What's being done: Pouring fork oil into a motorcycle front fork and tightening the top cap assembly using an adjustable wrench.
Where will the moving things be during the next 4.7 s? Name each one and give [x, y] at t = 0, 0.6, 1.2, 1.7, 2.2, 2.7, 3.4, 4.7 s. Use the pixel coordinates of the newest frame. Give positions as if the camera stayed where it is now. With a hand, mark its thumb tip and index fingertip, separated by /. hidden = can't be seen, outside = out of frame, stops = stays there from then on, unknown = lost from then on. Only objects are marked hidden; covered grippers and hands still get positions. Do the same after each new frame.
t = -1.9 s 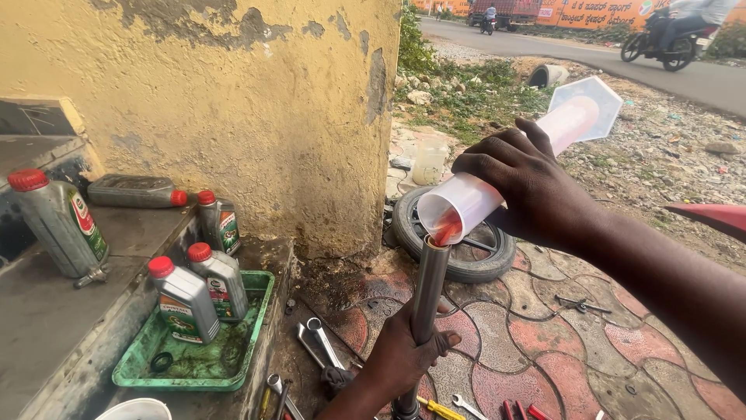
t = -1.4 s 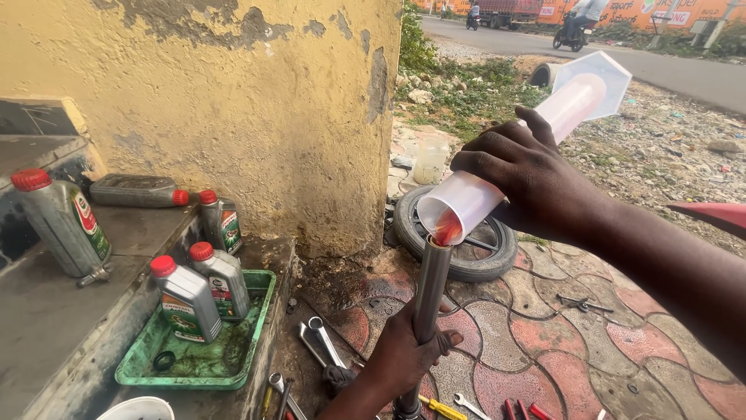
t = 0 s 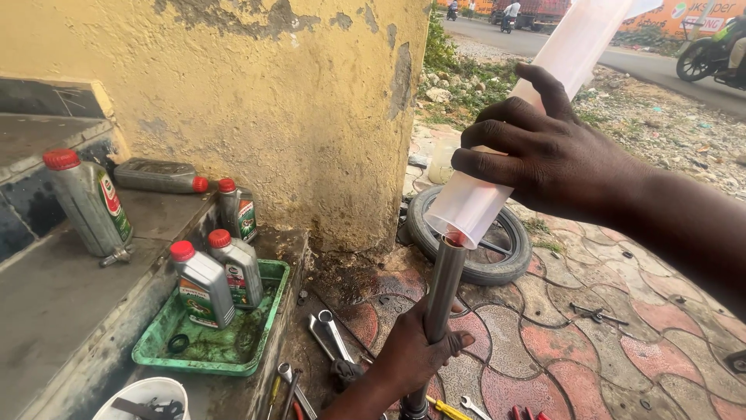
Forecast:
translucent plastic measuring cylinder: [536, 111] [500, 108] [487, 90] [467, 72] [476, 78] [475, 60] [468, 76] [440, 61]
steel motorcycle fork tube: [436, 321] [437, 313] [418, 299] stops
left hand: [472, 339]/[459, 312] [467, 331]/[451, 310] [450, 312]/[436, 294] [447, 313]/[434, 296] stops
right hand: [494, 180]/[455, 162] [495, 175]/[429, 155] [461, 159]/[421, 137] [453, 144]/[418, 129] [455, 134]/[427, 121] [455, 123]/[426, 109] [456, 138]/[421, 128] [421, 110]/[396, 113]

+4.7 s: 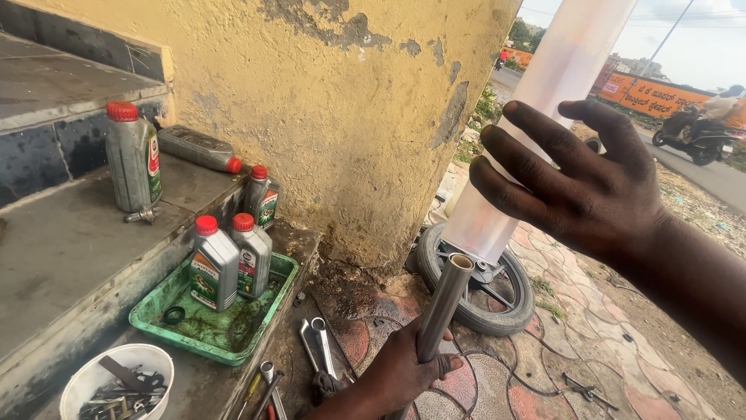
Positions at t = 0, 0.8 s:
translucent plastic measuring cylinder: [539, 117] [501, 225]
right hand: [503, 157]/[480, 155] [491, 259]/[492, 223]

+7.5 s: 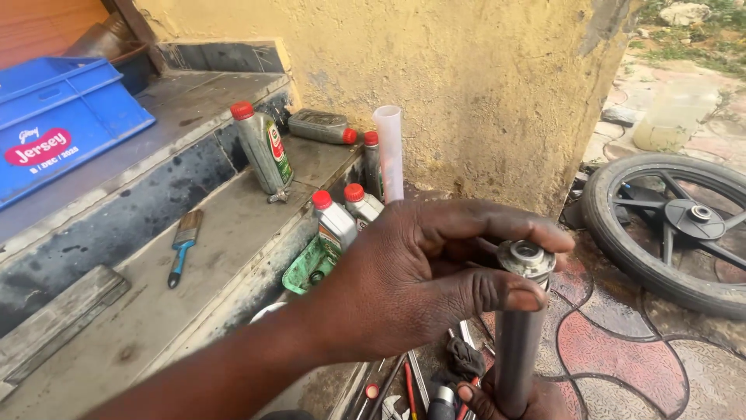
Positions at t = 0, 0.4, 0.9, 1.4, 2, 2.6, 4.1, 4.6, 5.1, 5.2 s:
steel motorcycle fork tube: hidden [524, 367] [523, 386] [584, 394] outside [651, 402] hidden outside outside [650, 390]
silver fork top cap: [526, 258] [614, 273] outside outside outside [745, 329] hidden hidden hidden hidden
left hand: [543, 314]/[563, 259] [619, 234]/[652, 262] outside outside outside outside/[678, 419] unknown

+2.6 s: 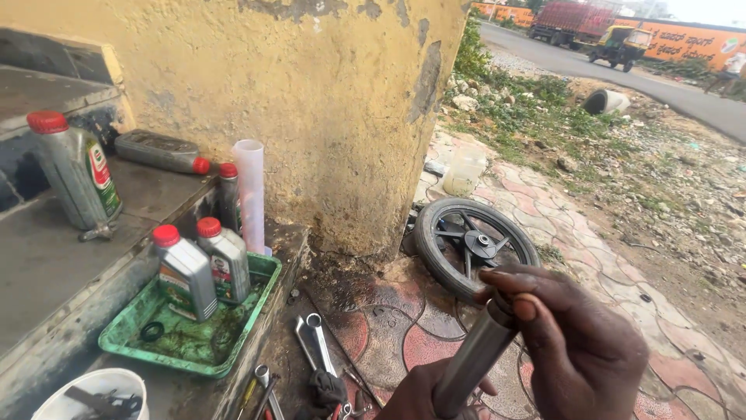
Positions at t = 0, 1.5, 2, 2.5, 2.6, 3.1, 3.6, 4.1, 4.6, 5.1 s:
steel motorcycle fork tube: [464, 376] hidden outside outside [463, 364] [413, 317] [411, 344] [421, 347] [396, 300] [421, 280]

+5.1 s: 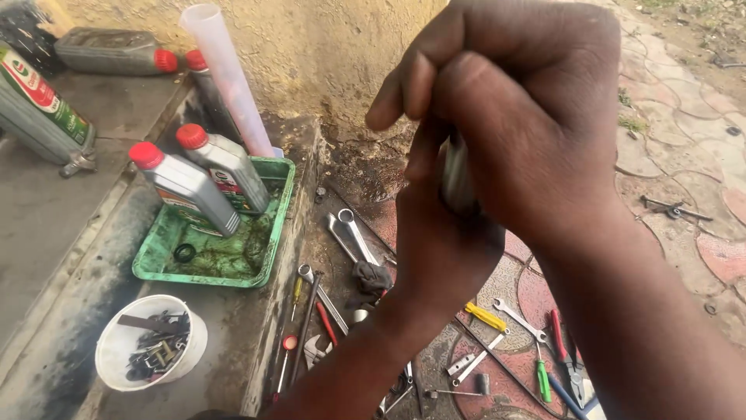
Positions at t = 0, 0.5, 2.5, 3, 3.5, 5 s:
steel motorcycle fork tube: [458, 192] [463, 314] [394, 189] [429, 212] [427, 255] [593, 289]
silver fork top cap: hidden hidden [358, 79] [439, 104] [456, 148] [678, 238]
silver adjustable wrench: [315, 356] hidden hidden hidden hidden [532, 105]
left hand: [514, 212]/[482, 138] [486, 203]/[468, 200] [436, 179]/[434, 165] [478, 235]/[482, 219] [493, 259]/[512, 226] [603, 276]/[615, 262]
right hand: [450, 94]/[407, 126] [423, 99]/[384, 131] unknown

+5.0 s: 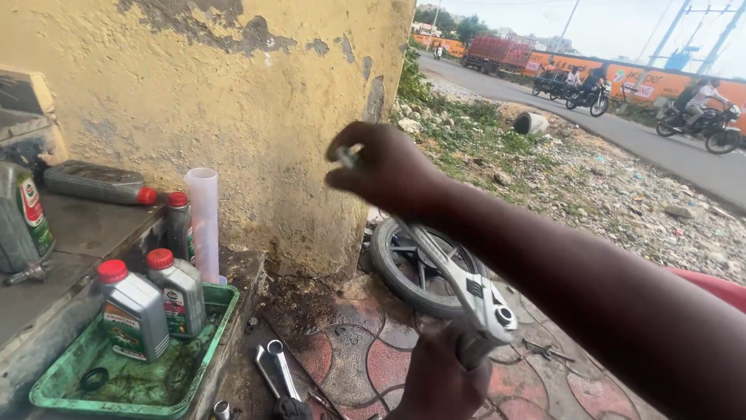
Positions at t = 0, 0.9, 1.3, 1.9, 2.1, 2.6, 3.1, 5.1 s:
steel motorcycle fork tube: [471, 352] [414, 301] [392, 303] [364, 384] [425, 284] [443, 294] [458, 302] [412, 343]
silver fork top cap: [502, 318] [430, 263] [416, 248] [392, 224] hidden hidden hidden hidden
silver adjustable wrench: [434, 251] [451, 211] [348, 252] [326, 277] [344, 207] [412, 256] [382, 228] hidden
left hand: [475, 344]/[479, 334] [424, 305]/[424, 304] [427, 265]/[423, 256] [395, 264]/[397, 264] [436, 290]/[437, 287] unknown
right hand: [349, 191]/[352, 182] [446, 161]/[448, 170] [349, 243]/[363, 231] [320, 236]/[336, 222] [288, 201]/[307, 204] [425, 295]/[420, 273] [420, 265]/[413, 245] unknown

